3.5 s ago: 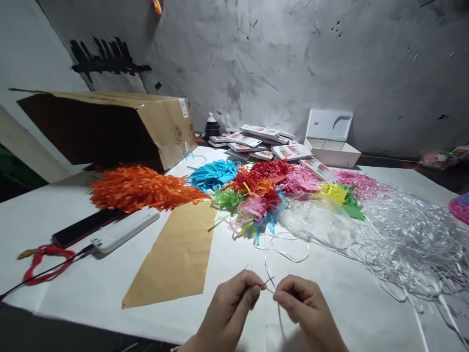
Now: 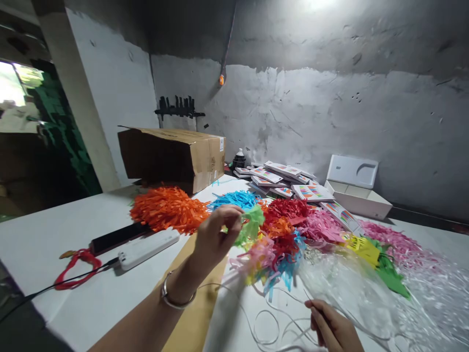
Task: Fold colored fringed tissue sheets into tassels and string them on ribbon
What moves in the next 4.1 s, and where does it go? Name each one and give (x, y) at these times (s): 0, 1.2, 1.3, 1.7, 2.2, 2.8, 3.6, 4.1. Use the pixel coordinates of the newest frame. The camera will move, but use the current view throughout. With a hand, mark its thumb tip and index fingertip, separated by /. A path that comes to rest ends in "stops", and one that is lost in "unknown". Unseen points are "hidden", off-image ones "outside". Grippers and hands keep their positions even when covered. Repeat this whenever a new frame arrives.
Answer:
green fringed tissue tassel: (250, 225) outside outside outside (258, 347) (258, 350) outside outside
white satin ribbon: (287, 328) (296, 351) outside (291, 350) (283, 327) (282, 329) (281, 344) (281, 343)
thin metal needle: (308, 295) (288, 295) (286, 295) (288, 297) (283, 308) (284, 308) hidden hidden
left hand: (241, 217)/(242, 218) (284, 298)/(280, 302) (287, 303)/(284, 309) (292, 309)/(286, 327) (279, 296)/(272, 303) (280, 298)/(272, 305) (285, 310)/(276, 317) (285, 309)/(276, 318)
right hand: (312, 309)/(303, 308) (287, 304)/(279, 319) (291, 306)/(283, 321) (293, 312)/(287, 326) (291, 324)/(284, 336) (290, 325)/(284, 335) (286, 322)/(282, 346) (286, 315)/(281, 325)

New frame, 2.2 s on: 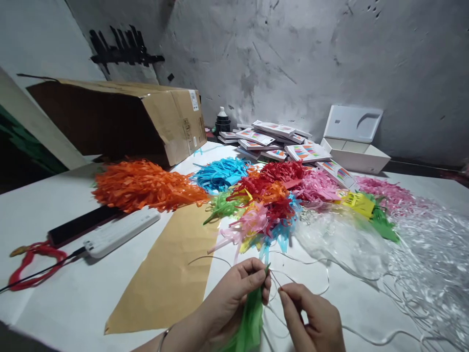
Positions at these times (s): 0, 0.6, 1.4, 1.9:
green fringed tissue tassel: (250, 318) (251, 319) (246, 329) (247, 330)
white satin ribbon: (276, 298) (275, 300) (274, 315) (274, 316)
left hand: (270, 274)/(264, 276) (271, 275)/(263, 278) (277, 287)/(268, 290) (277, 285)/(269, 289)
right hand: (284, 296)/(277, 305) (284, 297)/(277, 304) (279, 295)/(276, 314) (278, 290)/(275, 294)

